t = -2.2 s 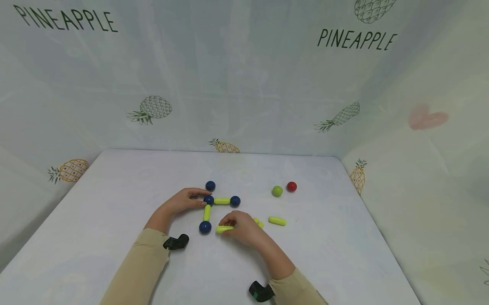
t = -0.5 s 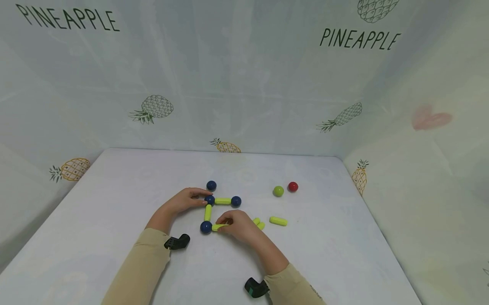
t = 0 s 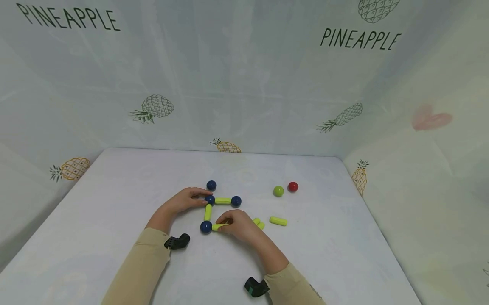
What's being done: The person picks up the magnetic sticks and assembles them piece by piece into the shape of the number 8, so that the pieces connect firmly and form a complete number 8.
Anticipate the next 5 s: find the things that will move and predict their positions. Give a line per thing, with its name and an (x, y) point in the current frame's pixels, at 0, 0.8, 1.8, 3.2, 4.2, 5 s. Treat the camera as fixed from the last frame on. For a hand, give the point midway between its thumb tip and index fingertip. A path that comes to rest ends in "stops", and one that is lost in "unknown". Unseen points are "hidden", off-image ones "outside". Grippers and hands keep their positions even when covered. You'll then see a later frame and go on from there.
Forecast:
blue magnetic ball: (212, 186) (212, 186) (212, 186) (212, 186) (222, 192) (228, 203)
left hand: (209, 201) (208, 199) (202, 192) (203, 193) (208, 197) (208, 199)
right hand: (216, 230) (222, 218) (215, 187) (211, 188) (220, 193) (225, 206)

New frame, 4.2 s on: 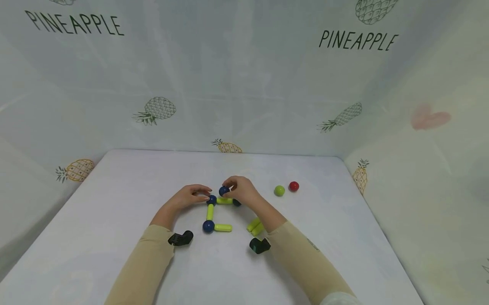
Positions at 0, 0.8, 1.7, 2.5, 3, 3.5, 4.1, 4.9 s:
blue magnetic ball: (224, 191) (230, 203) (237, 218) (239, 224) (237, 227) (236, 226) stops
right hand: (222, 193) (227, 205) (230, 224) (235, 231) (231, 234) (229, 234) (229, 233) (247, 227)

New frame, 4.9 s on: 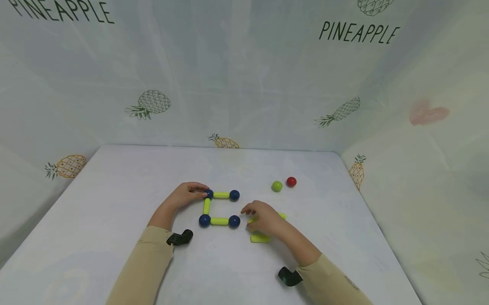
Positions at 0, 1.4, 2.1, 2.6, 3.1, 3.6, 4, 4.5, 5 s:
lime magnetic stick: hidden (255, 219) (254, 216) (252, 212) (249, 205) (241, 200) (238, 201) stops
left hand: (206, 193) (203, 190) (202, 207) (205, 215) (206, 220) stops
right hand: (244, 223) (257, 220) (252, 219) (249, 215) (245, 206) (238, 197) (236, 199) stops

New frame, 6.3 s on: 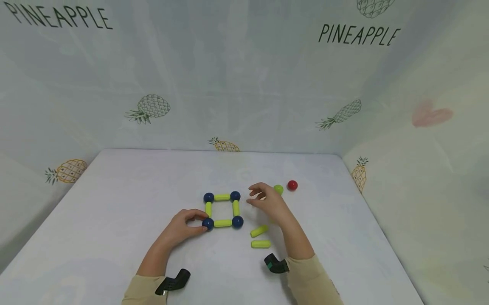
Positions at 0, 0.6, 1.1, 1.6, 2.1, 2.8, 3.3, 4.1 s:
blue magnetic ball: (209, 197) (209, 197) (215, 195) (217, 191) stops
blue magnetic ball: (235, 197) (236, 195) (241, 191) (243, 187) stops
blue magnetic ball: (208, 224) (210, 222) (217, 219) (221, 215) stops
blue magnetic ball: (238, 222) (239, 219) (245, 214) (249, 210) stops
lime magnetic stick: (222, 197) (223, 196) (227, 193) (231, 189) stops
lime magnetic stick: (209, 209) (210, 209) (216, 205) (219, 201) stops
lime magnetic stick: (223, 223) (224, 221) (231, 217) (235, 213) stops
lime magnetic stick: (236, 208) (238, 206) (242, 202) (246, 198) stops
lime magnetic stick: (278, 221) (278, 221) (278, 221) (278, 221) (278, 222) (263, 219) (251, 221) (234, 225)
left hand: (208, 226) (210, 224) (217, 220) (222, 215) stops
right hand: (249, 197) (262, 205) (272, 216) (276, 224) (276, 224) (260, 222) (248, 223) (233, 225)

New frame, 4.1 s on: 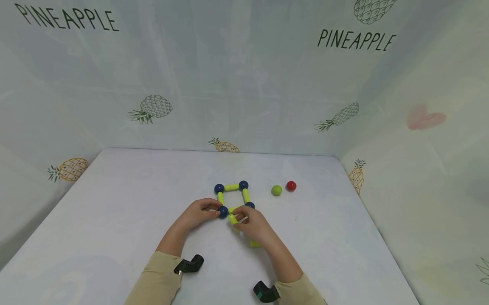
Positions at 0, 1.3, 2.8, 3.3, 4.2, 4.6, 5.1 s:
lime magnetic stick: (234, 223) (226, 227) stops
right hand: (232, 223) (224, 226) (248, 209) (259, 202) (273, 195) stops

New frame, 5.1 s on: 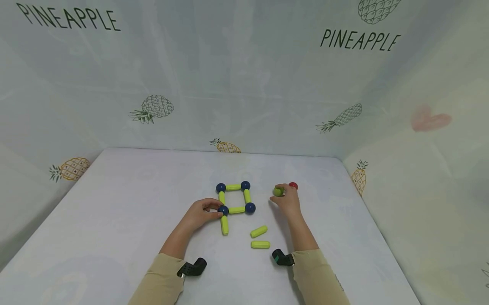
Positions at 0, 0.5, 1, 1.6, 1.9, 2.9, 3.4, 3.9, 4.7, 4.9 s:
green magnetic ball: (278, 191) (278, 192) (277, 194) (271, 199) (268, 200) (253, 212) (245, 217) (238, 224) (230, 235) (230, 236)
right hand: (276, 195) (278, 196) (278, 196) (270, 201) (267, 202) (251, 213) (242, 221) (235, 228) (230, 239) (229, 242)

